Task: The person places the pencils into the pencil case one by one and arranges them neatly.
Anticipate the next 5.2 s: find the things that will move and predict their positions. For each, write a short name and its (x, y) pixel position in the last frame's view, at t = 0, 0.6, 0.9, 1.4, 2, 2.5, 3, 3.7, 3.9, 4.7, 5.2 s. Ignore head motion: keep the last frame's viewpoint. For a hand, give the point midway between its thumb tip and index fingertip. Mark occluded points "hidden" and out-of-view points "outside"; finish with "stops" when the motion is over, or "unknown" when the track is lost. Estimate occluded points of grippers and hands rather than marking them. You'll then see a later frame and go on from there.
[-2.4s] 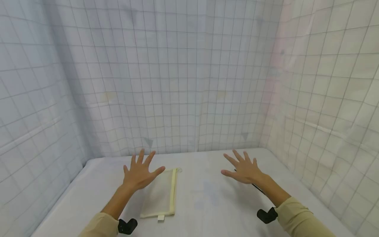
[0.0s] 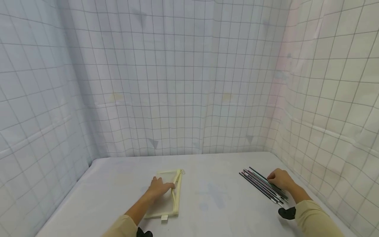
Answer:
black pencil: (268, 180) (267, 177) (263, 173) (258, 170) (245, 169) (232, 172) (217, 176) (195, 188) (190, 190) (176, 191) (171, 191)
right hand: (262, 180) (262, 177) (258, 174) (253, 172) (241, 172) (226, 173) (211, 177) (189, 188) (184, 190) (170, 189) (167, 190)

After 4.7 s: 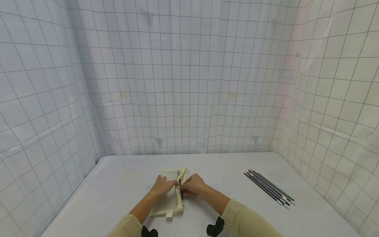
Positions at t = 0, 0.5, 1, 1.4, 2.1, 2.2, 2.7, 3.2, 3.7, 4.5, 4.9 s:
right hand: (174, 188) (172, 189) (173, 192) (175, 193) (181, 191) (182, 191) (190, 189) (198, 185) (210, 181) (235, 175) (245, 171)

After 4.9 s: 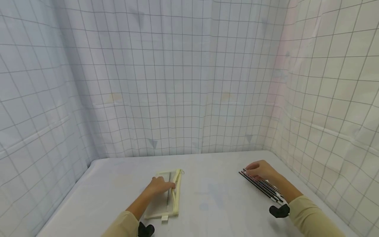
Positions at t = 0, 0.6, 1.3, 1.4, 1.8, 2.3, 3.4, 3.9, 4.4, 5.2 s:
green pencil: (268, 184) (268, 184) (268, 183) (268, 183) (270, 181) (263, 174) (226, 178) (209, 184) (195, 187) (188, 190)
right hand: (240, 170) (257, 173) (259, 178) (259, 178) (260, 176) (251, 169) (215, 171) (198, 176) (186, 180) (178, 183)

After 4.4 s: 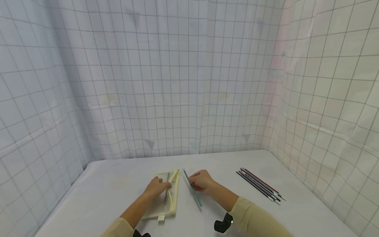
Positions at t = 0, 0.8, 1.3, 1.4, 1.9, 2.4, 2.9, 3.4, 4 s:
green pencil: (192, 188) (186, 191) (176, 193) (174, 192) (166, 189) (162, 192) stops
right hand: (183, 181) (176, 184) (168, 183) (167, 183) (163, 186) (163, 184) (178, 179) (194, 174) (213, 171)

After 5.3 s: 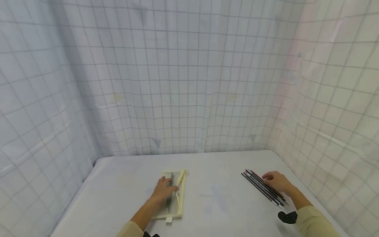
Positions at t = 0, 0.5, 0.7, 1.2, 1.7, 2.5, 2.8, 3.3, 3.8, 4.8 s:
red pencil: (268, 184) (269, 184) (269, 184) (269, 182) (255, 176) (235, 177) (227, 179) (212, 181) (197, 189) (175, 191)
right hand: (257, 179) (259, 181) (258, 180) (258, 178) (246, 174) (227, 174) (219, 176) (205, 178) (189, 186) (169, 187)

